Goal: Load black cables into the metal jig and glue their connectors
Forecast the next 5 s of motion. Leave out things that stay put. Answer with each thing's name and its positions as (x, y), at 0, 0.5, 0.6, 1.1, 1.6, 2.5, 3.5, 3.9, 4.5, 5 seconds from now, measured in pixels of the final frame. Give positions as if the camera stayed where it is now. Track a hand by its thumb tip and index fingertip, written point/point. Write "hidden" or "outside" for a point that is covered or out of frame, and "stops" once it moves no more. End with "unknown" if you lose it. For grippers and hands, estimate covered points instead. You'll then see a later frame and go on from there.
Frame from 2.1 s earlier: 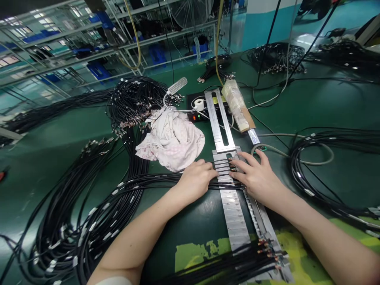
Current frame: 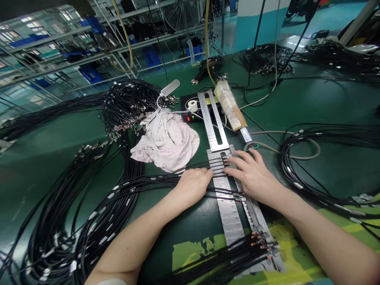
black cable with metal connector: (221, 190) (221, 189) (222, 189) (221, 184) (220, 179) stops
black cable with metal connector: hidden hidden hidden (223, 196) (224, 196) (224, 197) (224, 196) (224, 194) (221, 188) (221, 184)
left hand: (207, 176)/(208, 179) (207, 182)/(212, 180) (208, 182)/(211, 182) (210, 182)/(207, 184) (195, 179)/(195, 186) (198, 184)/(199, 190) (199, 189)/(216, 182) (205, 190)/(213, 181) (207, 187)/(206, 191) (207, 188)/(206, 193)
right hand: (241, 174)/(225, 171) (233, 178)/(223, 178) (235, 178)/(223, 178) (252, 170)/(233, 170) (257, 170)/(242, 167) (254, 177)/(236, 174) (244, 181)/(227, 178) (240, 183)/(226, 181) (255, 174)/(237, 171) (250, 178)/(236, 176)

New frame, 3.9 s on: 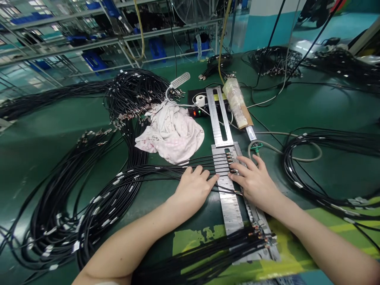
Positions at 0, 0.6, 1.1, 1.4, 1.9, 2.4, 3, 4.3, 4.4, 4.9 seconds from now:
black cable with metal connector: (226, 188) (225, 182) (224, 178) stops
black cable with metal connector: (227, 191) (227, 193) (227, 193) (228, 192) (227, 192) (227, 190) (229, 189) (226, 182) stops
left hand: (208, 183)/(216, 175) (211, 179)/(209, 184) (210, 181)/(209, 186) (209, 179)/(207, 184) (212, 177)/(208, 182) (214, 176)/(209, 179) (213, 180)/(222, 179) (217, 183)/(213, 188) (218, 181)/(215, 186) (219, 181)/(216, 186)
right hand: (242, 179)/(229, 176) (259, 170)/(242, 166) (253, 174)/(240, 171) (253, 175)/(240, 172) (252, 176)/(238, 174) (249, 179)/(233, 178) (245, 177)/(237, 179) (256, 174)/(240, 170) (256, 175)/(241, 171) (258, 176)/(242, 173)

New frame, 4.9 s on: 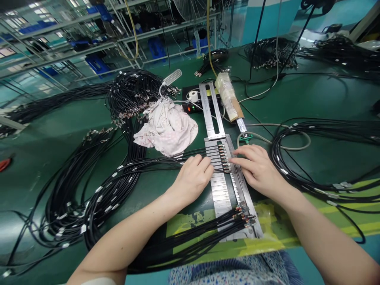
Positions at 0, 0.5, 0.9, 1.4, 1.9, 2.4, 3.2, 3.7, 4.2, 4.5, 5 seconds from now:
black cable with metal connector: hidden hidden hidden (222, 216) (221, 210) (218, 179) (217, 177) (217, 177) (217, 174) stops
black cable with metal connector: hidden hidden hidden hidden (223, 215) (218, 182) (217, 180) stops
left hand: (207, 169)/(206, 175) (208, 172)/(210, 174) (204, 182)/(212, 173) (208, 216)/(206, 213) (210, 219)/(203, 222) (200, 181)/(200, 186) (199, 178)/(198, 183) (199, 179)/(197, 184) (199, 172)/(196, 184) (201, 174)/(197, 185) (204, 181)/(211, 177)
right hand: (243, 164)/(229, 161) (238, 171)/(222, 170) (238, 173)/(223, 175) (254, 164)/(238, 163) (258, 165)/(245, 167) (256, 167)/(243, 169) (253, 168)/(240, 170) (253, 169)/(241, 170) (254, 170)/(241, 171) (253, 171)/(239, 172) (240, 182)/(223, 178)

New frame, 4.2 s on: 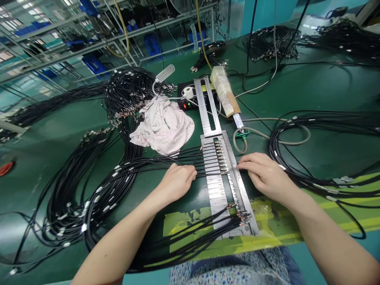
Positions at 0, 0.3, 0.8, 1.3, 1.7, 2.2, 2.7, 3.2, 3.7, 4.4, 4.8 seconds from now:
black cable with metal connector: (219, 212) (219, 212) (219, 212) (219, 212) (219, 212) (219, 212) (219, 212) (219, 212) (219, 212) (217, 214) (215, 183)
left hand: (194, 170)/(192, 182) (197, 172)/(194, 183) (200, 179)/(207, 175) (194, 167)/(192, 165) (190, 166)/(194, 166) (202, 179)/(202, 184) (202, 180)/(203, 185) (205, 178)/(206, 181) (200, 184)/(209, 179) (205, 220)/(204, 224) (201, 184)/(199, 191)
right hand: (250, 167)/(237, 168) (249, 168)/(235, 169) (237, 179)/(219, 175) (240, 174)/(222, 173) (250, 165)/(234, 162) (248, 168)/(233, 165) (244, 170)/(232, 167) (240, 174)/(227, 174) (242, 181)/(221, 179) (239, 176)/(221, 174) (243, 171)/(228, 167)

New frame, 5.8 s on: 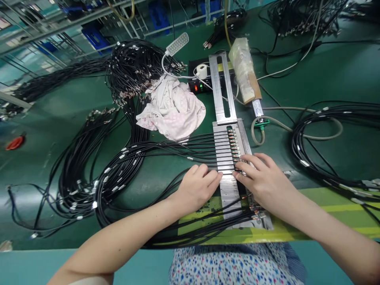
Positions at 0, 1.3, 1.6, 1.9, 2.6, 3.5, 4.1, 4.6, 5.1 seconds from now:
left hand: (216, 182)/(220, 174) (214, 183)/(213, 189) (213, 182)/(211, 189) (215, 177)/(214, 184) (209, 182)/(224, 179) (203, 183)/(207, 186) (202, 182)/(204, 188) (203, 183)/(209, 184) (209, 192)/(221, 183)
right hand: (246, 178)/(235, 176) (259, 171)/(244, 167) (258, 172)/(244, 168) (261, 173)/(244, 172) (253, 182)/(235, 182) (263, 176)/(245, 174) (260, 178)/(244, 176) (257, 186)/(235, 186) (248, 187)/(235, 184)

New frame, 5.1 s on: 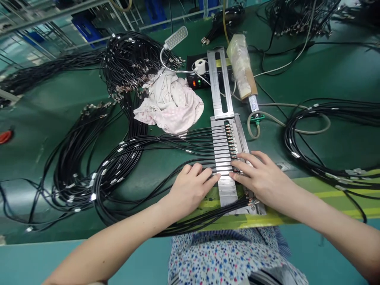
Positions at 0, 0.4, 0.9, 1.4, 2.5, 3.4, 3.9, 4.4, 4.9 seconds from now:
black cable with metal connector: hidden (228, 212) (227, 179) (227, 178) (227, 176) (227, 171) stops
black cable with metal connector: hidden (228, 211) (226, 181) (226, 181) (227, 180) (227, 177) (229, 176) (228, 172) (226, 173)
left hand: (207, 182)/(218, 174) (216, 216)/(215, 217) (204, 180)/(206, 183) (201, 180)/(201, 187) (202, 184)/(220, 180) (213, 175)/(211, 178) (212, 179)/(221, 177) (219, 184)/(221, 179) (216, 191)/(224, 180)
right hand: (243, 176)/(231, 174) (253, 170)/(235, 169) (259, 168)/(242, 167) (257, 171)/(242, 169) (243, 184)/(236, 180) (247, 178)/(243, 178) (245, 177)/(245, 181) (248, 177)/(233, 176) (243, 183)/(233, 176)

